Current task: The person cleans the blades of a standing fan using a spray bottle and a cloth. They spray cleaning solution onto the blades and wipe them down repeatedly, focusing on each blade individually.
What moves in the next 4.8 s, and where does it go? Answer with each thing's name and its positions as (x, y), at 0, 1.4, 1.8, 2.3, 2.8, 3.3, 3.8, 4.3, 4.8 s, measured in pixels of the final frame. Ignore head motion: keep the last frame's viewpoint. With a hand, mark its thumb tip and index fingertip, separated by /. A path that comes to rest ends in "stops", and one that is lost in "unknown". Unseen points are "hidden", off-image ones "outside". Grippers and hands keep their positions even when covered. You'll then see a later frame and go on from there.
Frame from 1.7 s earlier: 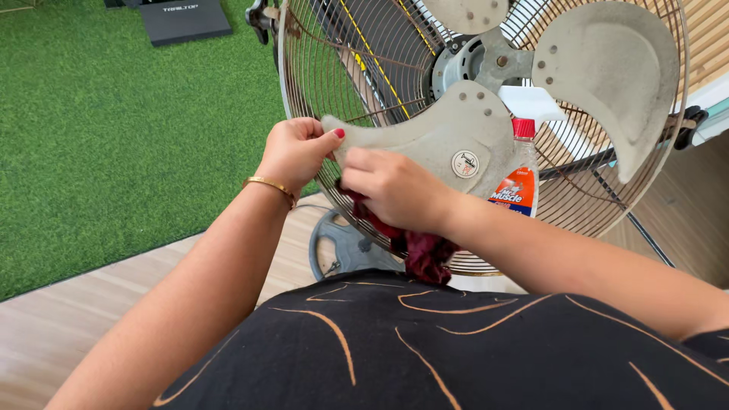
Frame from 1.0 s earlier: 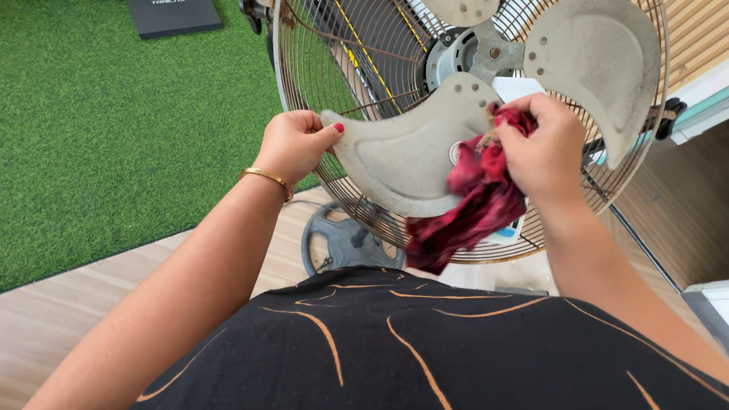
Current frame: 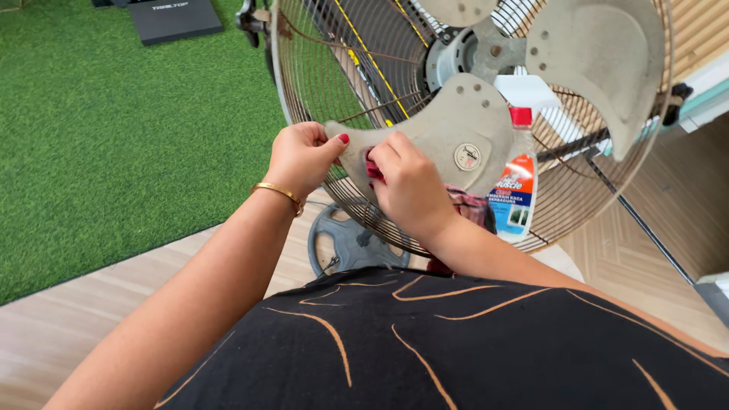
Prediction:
red patterned cloth: (465, 208) (398, 238) (425, 242) (424, 255) (445, 257) (462, 247) (519, 212) (500, 190) (473, 184)
standing fan's grey metal blades: (442, 131) (444, 136) (443, 142) (438, 142) (435, 144) (437, 143) (452, 135) (440, 129) (418, 120)
left hand: (344, 139)/(339, 148) (351, 145)/(345, 153) (352, 143)/(344, 153) (350, 141)/(344, 150) (348, 139)/(343, 148) (348, 140)/(341, 149) (351, 130)/(328, 102) (443, 185)/(439, 155) (415, 193)/(384, 185)
right hand: (383, 177)/(381, 166) (356, 163)/(360, 157) (422, 226)/(416, 208) (417, 224)/(415, 211) (450, 217)/(457, 204) (470, 191)/(474, 185) (555, 136)/(557, 132) (523, 113)/(534, 100) (474, 117)/(470, 98)

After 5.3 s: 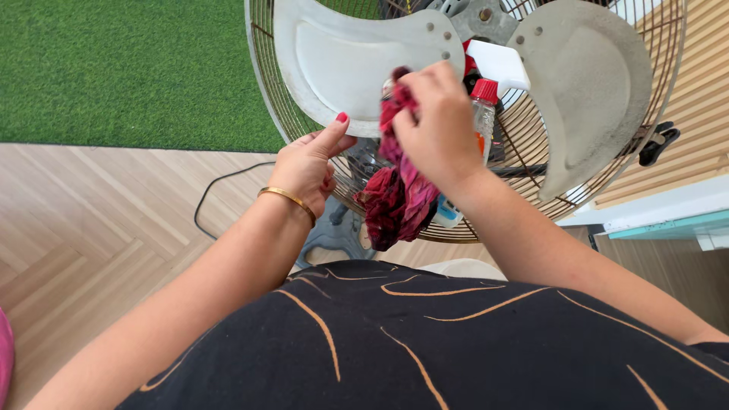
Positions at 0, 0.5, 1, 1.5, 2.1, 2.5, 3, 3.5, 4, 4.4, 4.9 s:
red patterned cloth: (399, 188) (418, 169) (413, 174) (406, 181) (405, 195) (375, 209) (398, 183) (379, 193) (408, 188) (390, 210) (405, 192)
standing fan's grey metal blades: (370, 66) (367, 66) (367, 68) (364, 67) (364, 65) (360, 62) (355, 63) (351, 48) (351, 41) (356, 39) (347, 46)
left hand: (341, 116)/(342, 136) (351, 122)/(343, 138) (345, 125)/(337, 141) (341, 124)/(330, 138) (338, 120)/(328, 133) (332, 116)/(319, 131) (332, 109)/(321, 126) (317, 88)/(304, 103) (311, 82)/(296, 97) stops
right hand: (400, 107)/(399, 83) (442, 66)/(448, 59) (442, 85)/(446, 78) (436, 106)/(440, 96) (428, 133)/(431, 114) (357, 147)/(357, 131) (420, 132)/(415, 100) (364, 125)/(359, 107) (394, 118)/(393, 102) (326, 123)/(323, 104) (408, 117)/(404, 99)

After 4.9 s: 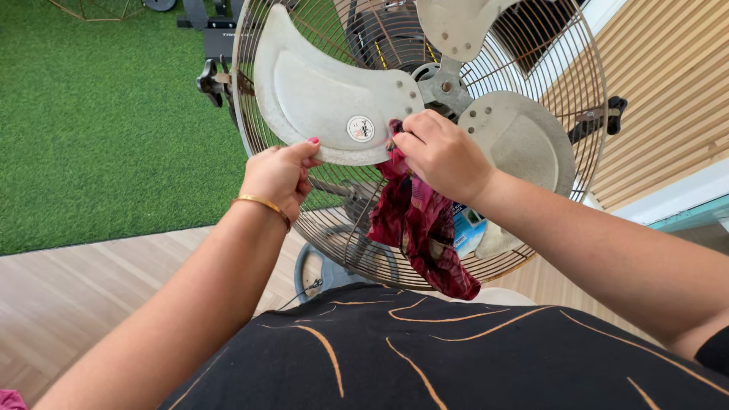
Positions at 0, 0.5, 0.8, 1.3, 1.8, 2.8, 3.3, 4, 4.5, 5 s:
red patterned cloth: (416, 222) (413, 240) (393, 242) (352, 184) (297, 192) (318, 200) (233, 159) (290, 174) (283, 174) (165, 187)
Mr Muscle spray bottle: (467, 224) (467, 224) (467, 224) (467, 224) (467, 224) (467, 224) (467, 224) (467, 224) (467, 224) (434, 218)
standing fan's grey metal blades: (339, 105) (340, 105) (341, 106) (323, 92) (329, 93) (327, 115) (339, 129) (345, 127) (344, 125) (333, 132)
left hand: (314, 144)/(305, 156) (314, 146)/(304, 159) (312, 147)/(307, 162) (330, 182)/(331, 195) (254, 168)/(253, 145) (288, 155)/(295, 170) (191, 118)/(202, 142) (264, 131)/(262, 150) (255, 126)/(241, 147) (118, 194)/(122, 171)
right hand: (405, 155)/(398, 141) (355, 176)/(352, 160) (337, 177)/(330, 159) (374, 111)/(361, 100) (323, 158)/(312, 145) (349, 156)/(355, 174) (364, 169)/(366, 190) (363, 172)/(366, 191) (356, 170)/(355, 189) (405, 178)/(430, 147)

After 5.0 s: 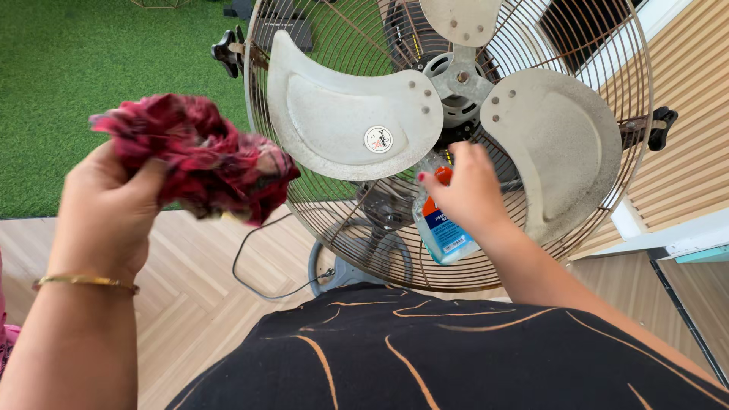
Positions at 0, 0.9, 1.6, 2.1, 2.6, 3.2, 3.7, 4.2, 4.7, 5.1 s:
red patterned cloth: (199, 154) (279, 174) (262, 175) (220, 184) (322, 228) (389, 175) (372, 179) (319, 193) (318, 209) (318, 206)
Mr Muscle spray bottle: (442, 211) (458, 241) (416, 239) (425, 227) (355, 221) stops
standing fan's grey metal blades: (359, 116) (359, 116) (359, 116) (359, 116) (359, 116) (348, 109) (336, 115) (351, 113) stops
left hand: (159, 153)/(165, 134) (274, 156)/(274, 161) (252, 168)/(239, 171) (212, 162)/(199, 168) (320, 216)/(328, 205) (276, 139)/(283, 146) (278, 130)/(286, 141) (286, 131)/(294, 146) stops
right hand: (424, 173)/(453, 145) (469, 207)/(477, 156) (402, 185)/(391, 163) (417, 172)/(410, 139) (512, 128)/(566, 105) (384, 109)/(379, 100) (341, 121)/(341, 114) (304, 170)/(300, 166) (295, 167)/(292, 164) (300, 173)/(298, 168)

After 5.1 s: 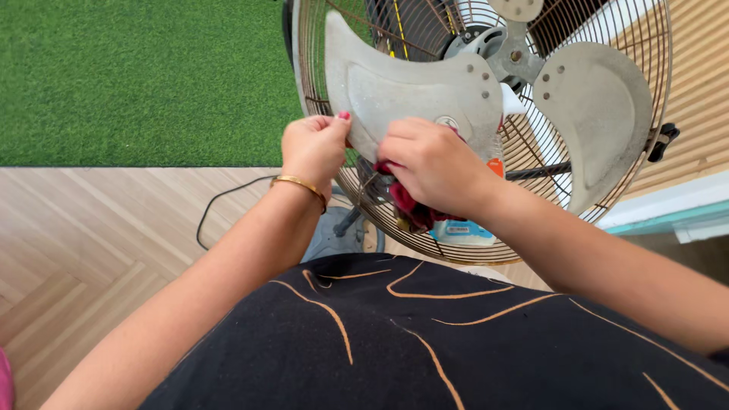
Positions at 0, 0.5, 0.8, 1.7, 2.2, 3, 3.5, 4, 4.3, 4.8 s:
red patterned cloth: (410, 203) (420, 202) (418, 204) (410, 194) (411, 198) (423, 206) (459, 195) (459, 195) (466, 193) (450, 202)
right hand: (391, 166)/(389, 161) (388, 153)/(387, 148) (387, 151)/(387, 150) (380, 141)/(382, 135) (387, 164)/(382, 156) (395, 161)/(395, 155) (477, 141)/(478, 136) (472, 137)/(478, 133) (475, 131)/(483, 131) (464, 140)/(469, 138)

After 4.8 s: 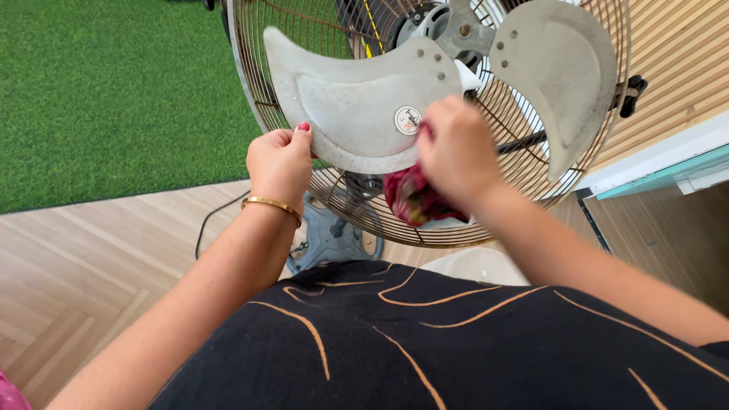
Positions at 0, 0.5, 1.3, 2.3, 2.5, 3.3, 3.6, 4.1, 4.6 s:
red patterned cloth: (419, 194) (444, 176) (450, 176) (474, 175) (460, 174) (457, 169) (464, 169) (469, 198) (462, 213)
standing fan's grey metal blades: (369, 100) (375, 102) (401, 120) (409, 123) (409, 125) (409, 128) (412, 130) stops
left hand: (308, 126)/(315, 145) (312, 128)/(315, 151) (418, 145)/(386, 47) (418, 163)/(389, 68) (418, 163)/(389, 68) (420, 168)/(395, 68) (419, 170)/(395, 71) stops
right hand: (424, 128)/(429, 126) (445, 102)/(450, 98) (423, 99)/(427, 91) (450, 108)/(458, 102) (444, 105)/(451, 100) (424, 74)/(431, 73) (427, 81)/(435, 77) (455, 132)/(463, 130) (451, 153)/(455, 145)

